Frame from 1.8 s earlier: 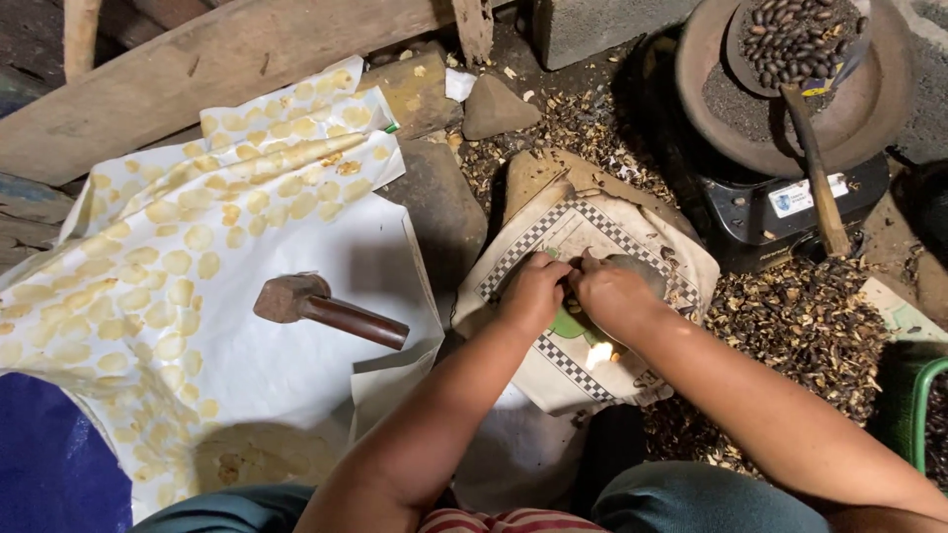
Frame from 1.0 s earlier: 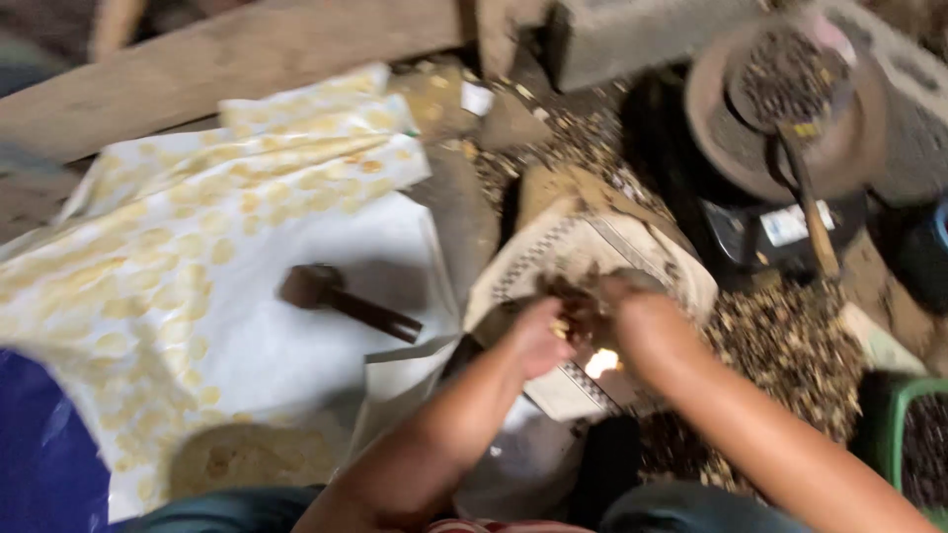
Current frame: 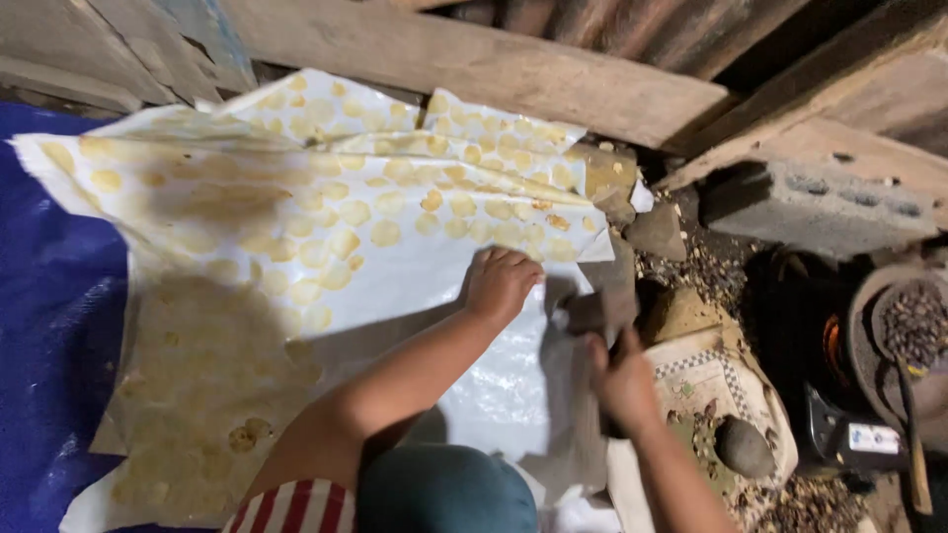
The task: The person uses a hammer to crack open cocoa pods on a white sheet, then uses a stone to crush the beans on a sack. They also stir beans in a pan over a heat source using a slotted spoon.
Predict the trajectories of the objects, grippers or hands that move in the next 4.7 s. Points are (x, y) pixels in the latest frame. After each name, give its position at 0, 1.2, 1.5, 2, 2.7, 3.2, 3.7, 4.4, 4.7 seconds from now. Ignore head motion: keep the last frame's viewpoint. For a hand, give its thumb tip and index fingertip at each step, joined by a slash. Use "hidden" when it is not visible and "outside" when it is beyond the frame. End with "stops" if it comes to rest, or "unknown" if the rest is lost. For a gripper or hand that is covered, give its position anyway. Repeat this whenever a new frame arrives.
metal hammer: (607, 338) (561, 287) (540, 301) (599, 284) (550, 294) (556, 285) (524, 273) (502, 270) (504, 262)
left hand: (536, 279)/(540, 275) (484, 310)/(469, 269) (472, 281)/(474, 271) (521, 287)/(505, 284) (460, 275)/(461, 271) (488, 264)/(484, 267) (457, 279)/(454, 274) (443, 282)/(432, 249) (444, 266)/(444, 262)
right hand: (580, 340)/(616, 331) (534, 292)/(566, 304) (521, 310)/(549, 312) (581, 288)/(588, 305) (531, 301)/(557, 308) (529, 295)/(555, 303) (508, 288)/(537, 290) (488, 285)/(515, 287) (492, 274)/(512, 288)

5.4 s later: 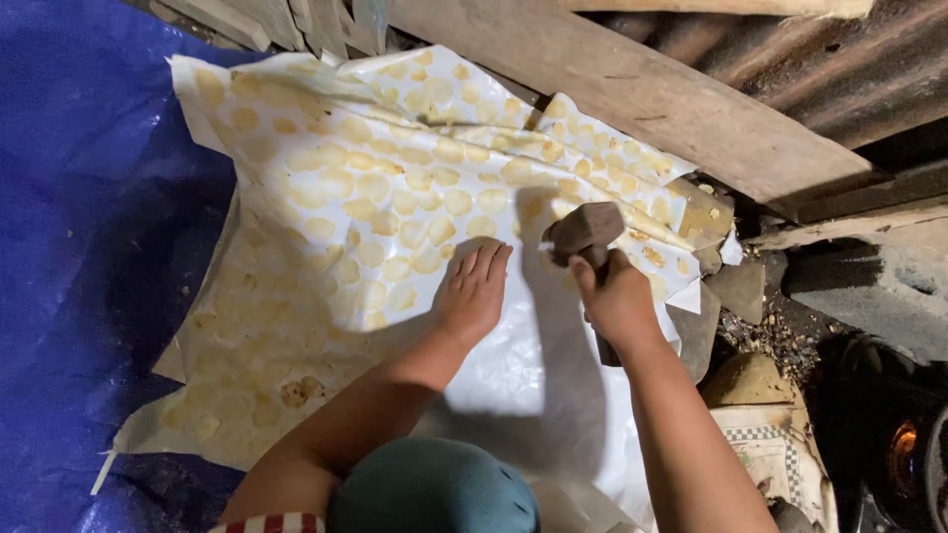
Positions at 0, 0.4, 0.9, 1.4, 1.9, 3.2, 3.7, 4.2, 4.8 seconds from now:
metal hammer: (591, 255) (578, 260) (561, 291) stops
handful of roasted beans: hidden hidden hidden hidden hidden hidden hidden (918, 439) (731, 478)
right hand: (573, 265)/(593, 282) (561, 272)/(587, 278) (724, 440)/(743, 440) outside outside outside outside (932, 456)/(932, 452) (814, 484)/(804, 467)

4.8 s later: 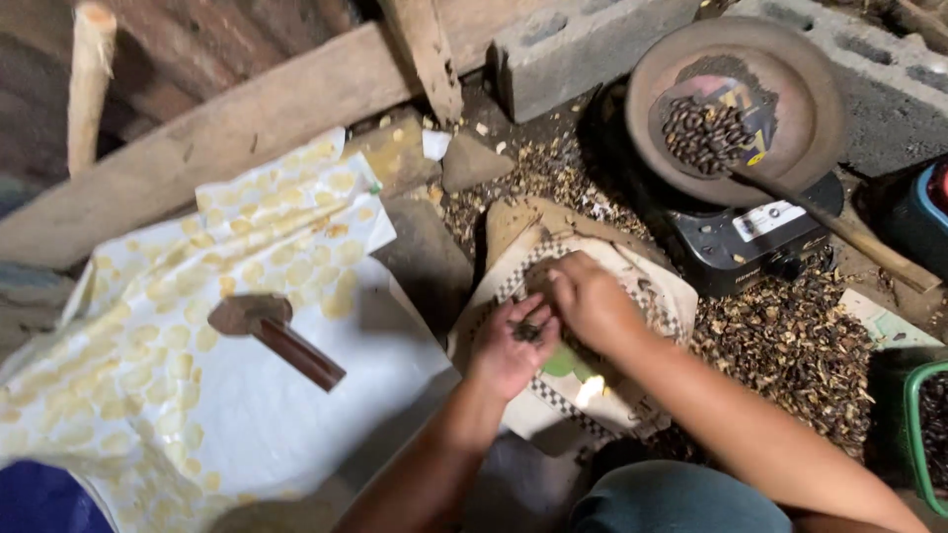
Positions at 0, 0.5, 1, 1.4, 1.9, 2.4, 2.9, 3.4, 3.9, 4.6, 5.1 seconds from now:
round grey stone: (611, 320) (605, 318) (623, 339) (607, 342) (571, 338) (590, 320) (563, 333) (571, 320) (556, 320) (536, 322) (548, 312)
left hand: (511, 297)/(532, 300) (565, 343)/(572, 328) (581, 347)/(573, 338) (551, 334)/(555, 320) (551, 341)/(552, 316) (536, 331)/(537, 317) (538, 334)/(539, 307) (528, 330)/(530, 314) (519, 333)/(520, 309) (510, 330)/(509, 307) (515, 323)/(514, 311)
right hand: (554, 285)/(548, 275) (607, 345)/(602, 300) (618, 357)/(635, 322) (601, 350)/(614, 317) (577, 358)/(577, 322) (587, 337)/(593, 309) (569, 353)/(564, 317) (572, 341)/(576, 309) (557, 345)/(557, 307) (540, 342)/(534, 306) (548, 334)/(548, 300)

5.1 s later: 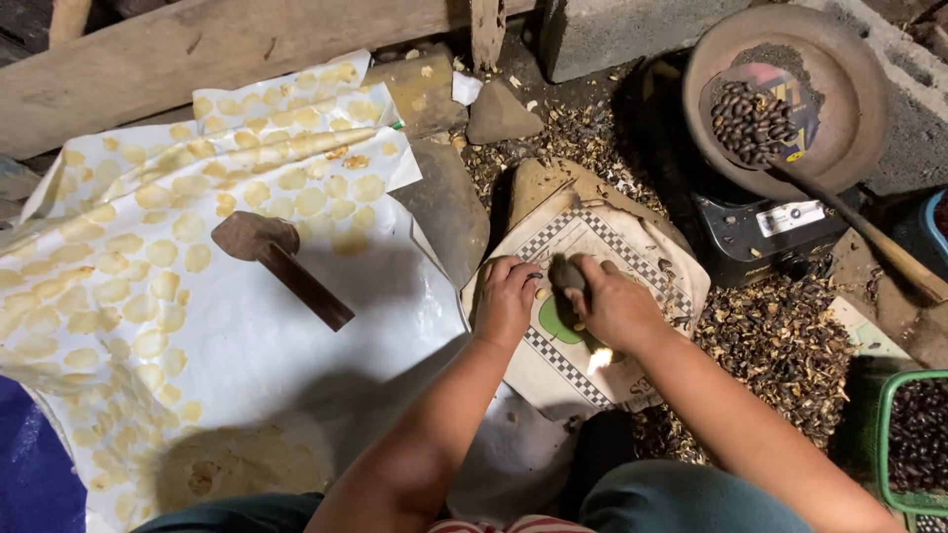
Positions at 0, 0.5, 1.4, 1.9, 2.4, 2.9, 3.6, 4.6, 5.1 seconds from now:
round grey stone: (569, 275) (566, 273) (564, 259) (590, 281) (641, 298) stops
handful of roasted beans: hidden hidden hidden (568, 294) (568, 294) (568, 294) hidden (503, 319) (493, 293)
left hand: (536, 283)/(538, 270) (524, 284)/(529, 268) (548, 303)/(530, 256) (538, 326)/(534, 301) (518, 430)/(516, 408) (528, 438)/(531, 438) (551, 293)/(552, 287) (493, 287)/(499, 298) (493, 268)/(504, 281)
right hand: (573, 297)/(576, 262) (570, 294)/(574, 256) (562, 288)/(565, 256) (595, 303)/(604, 268) (653, 338)/(656, 313) (593, 324)/(594, 319) (574, 295)/(573, 284) (566, 299)/(564, 289) (645, 305)/(651, 247)

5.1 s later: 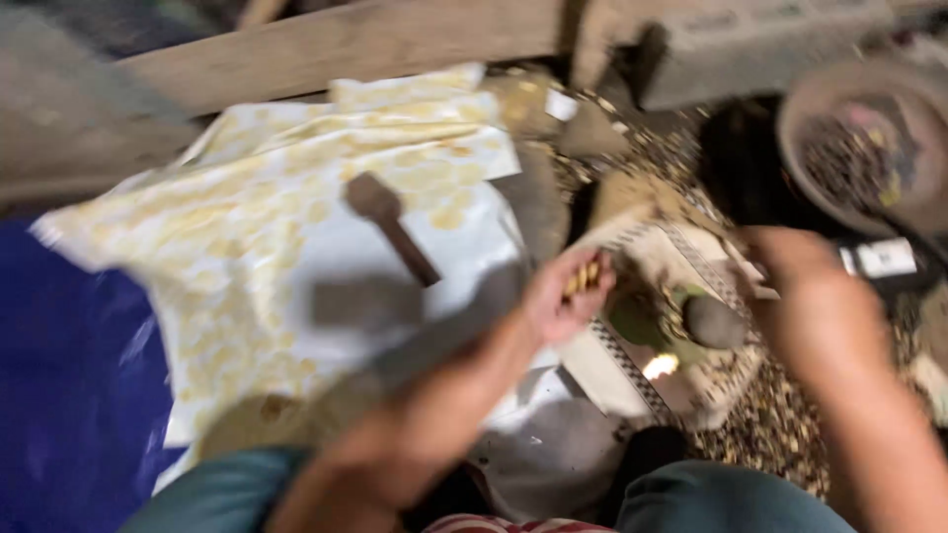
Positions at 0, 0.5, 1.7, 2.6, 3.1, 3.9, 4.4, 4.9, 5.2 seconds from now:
metal hammer: (388, 222) (395, 225) (415, 225) (400, 234) (365, 240) (341, 154) (367, 209) (360, 194) (322, 165)
left hand: (586, 257)/(595, 268) (326, 240)/(332, 237) (351, 249)/(342, 235) (345, 254)/(339, 248) (336, 248)/(328, 236) (354, 224)/(351, 224) (290, 264)/(281, 251) (275, 260)/(273, 247) (329, 235)/(312, 215)
right hand: (731, 304)/(744, 252) (389, 244)/(412, 215) (388, 239)/(418, 233) (373, 247)/(398, 235) (351, 245)/(368, 247) (309, 174)/(334, 190) (337, 219)/(364, 215) (331, 216)/(358, 204) (295, 182)/(311, 184)

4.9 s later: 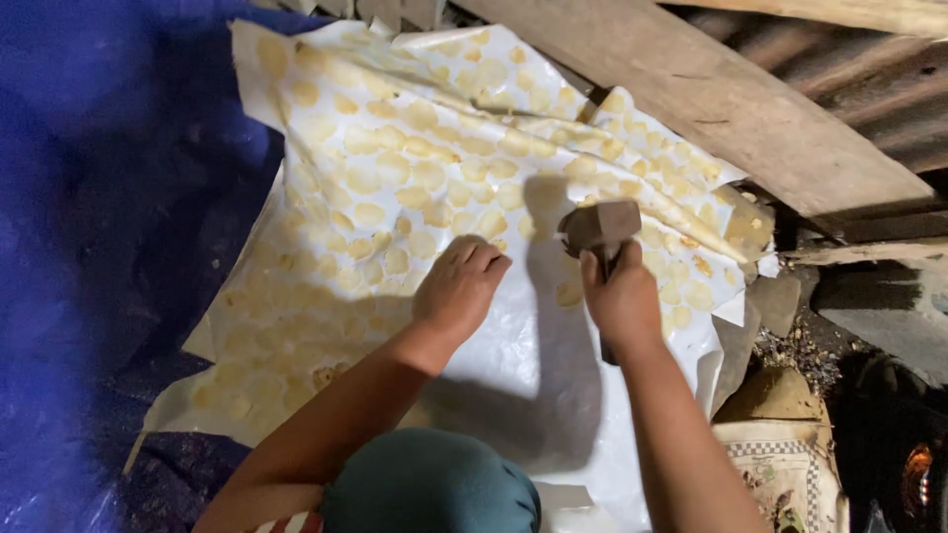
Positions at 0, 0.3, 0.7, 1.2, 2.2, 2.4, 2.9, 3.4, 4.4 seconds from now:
metal hammer: (606, 252) (661, 244) (567, 267) (603, 279) (592, 297) (661, 279) (566, 263) (538, 279) (604, 375)
white sheet with flattened yellow chips: (444, 259) (444, 259) (444, 259) (444, 259) (444, 259) (444, 259) (444, 259) (444, 259) (493, 272)
left hand: (499, 275)/(510, 263) (543, 267)/(542, 235) (498, 279)/(494, 251) (523, 292)/(529, 269) (515, 281)/(506, 274) (504, 271)/(500, 265) (455, 278)/(462, 275) (457, 278)/(466, 277) (570, 133)/(583, 144)
right hand: (579, 264)/(608, 268) (642, 255)/(648, 264) (554, 281)/(580, 285) (586, 281)/(599, 293) (576, 307)/(594, 316) (616, 292)/(619, 294) (537, 280)/(569, 283) (525, 292)/(551, 292) (591, 391)/(594, 361)

